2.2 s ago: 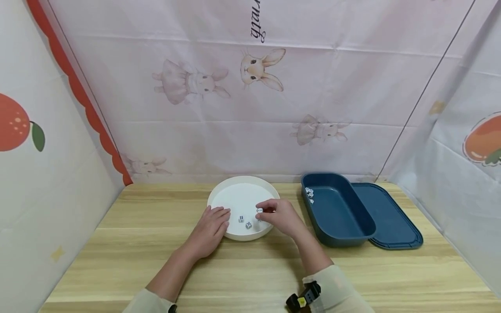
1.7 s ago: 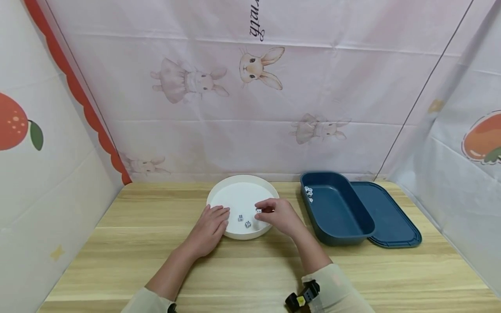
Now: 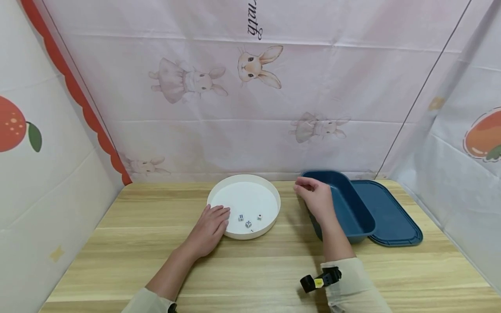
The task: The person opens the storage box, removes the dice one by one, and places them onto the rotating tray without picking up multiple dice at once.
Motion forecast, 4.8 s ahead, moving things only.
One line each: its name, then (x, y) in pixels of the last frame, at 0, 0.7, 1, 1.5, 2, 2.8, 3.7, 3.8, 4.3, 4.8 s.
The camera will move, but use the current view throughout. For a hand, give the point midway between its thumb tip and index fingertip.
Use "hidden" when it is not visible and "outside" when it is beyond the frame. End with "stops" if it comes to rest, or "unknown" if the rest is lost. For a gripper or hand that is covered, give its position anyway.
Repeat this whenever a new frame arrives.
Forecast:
small white die: hidden hidden hidden hidden hidden hidden (318, 199) (317, 196) (307, 189) (286, 192)
right hand: (291, 182) (311, 187) (309, 190) (308, 193) (305, 197) (308, 206) (311, 198) (310, 195) (301, 188) (278, 192)

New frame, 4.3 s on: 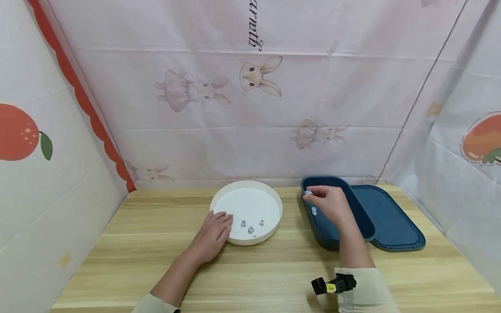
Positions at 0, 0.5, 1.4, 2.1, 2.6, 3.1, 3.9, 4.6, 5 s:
small white die: (308, 193) (287, 197) (261, 214) (251, 234) stops
right hand: (302, 192) (280, 196) (254, 215) (255, 215) (273, 200) (311, 195) (312, 215) (312, 217) (310, 208)

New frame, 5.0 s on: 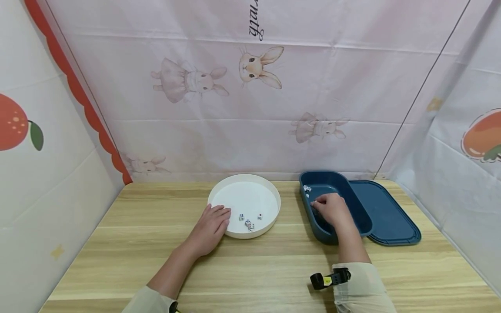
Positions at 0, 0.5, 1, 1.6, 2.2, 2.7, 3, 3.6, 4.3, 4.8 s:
small white die: (313, 204) (316, 185) (296, 185) (267, 201) (260, 209) (252, 222) stops
right hand: (308, 203) (310, 183) (289, 185) (261, 201) (254, 209) (255, 209) (255, 208) (269, 197) (300, 190) (309, 189)

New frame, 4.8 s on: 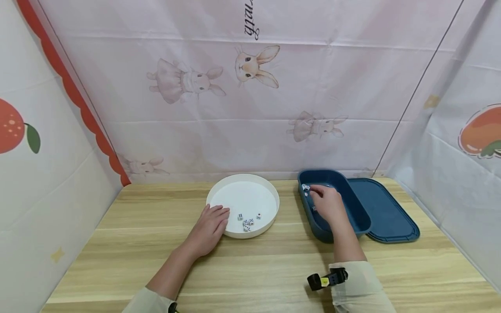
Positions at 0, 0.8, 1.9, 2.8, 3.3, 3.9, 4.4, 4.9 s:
small white die: (314, 209) hidden hidden (312, 188) (308, 183) (291, 184) (272, 196) (263, 210)
right hand: (307, 188) (306, 203) (307, 205) (308, 185) (302, 180) (285, 184) (265, 197) (258, 210)

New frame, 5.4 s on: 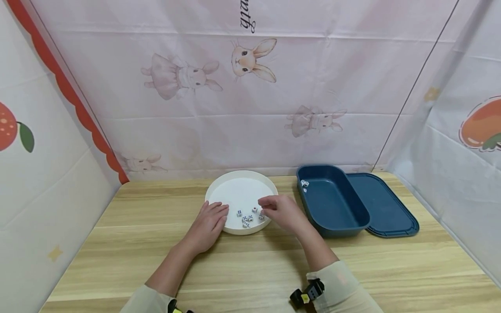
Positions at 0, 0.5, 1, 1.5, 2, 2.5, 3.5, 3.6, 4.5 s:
right hand: (256, 208) (256, 206) (274, 187) (299, 175) (300, 184) (300, 184) (298, 187) (297, 186) (302, 190)

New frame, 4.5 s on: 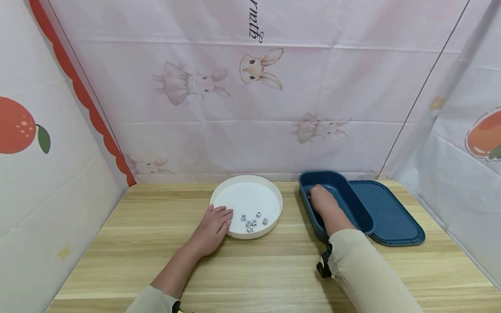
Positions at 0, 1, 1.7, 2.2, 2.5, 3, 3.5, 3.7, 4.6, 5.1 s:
small white die: hidden (318, 192) (311, 184) (288, 190) (274, 197) (262, 205) (267, 216) stops
right hand: (306, 196) (316, 198) (307, 184) (283, 190) (269, 197) (259, 205) (263, 203) (273, 197) (310, 208) (312, 213)

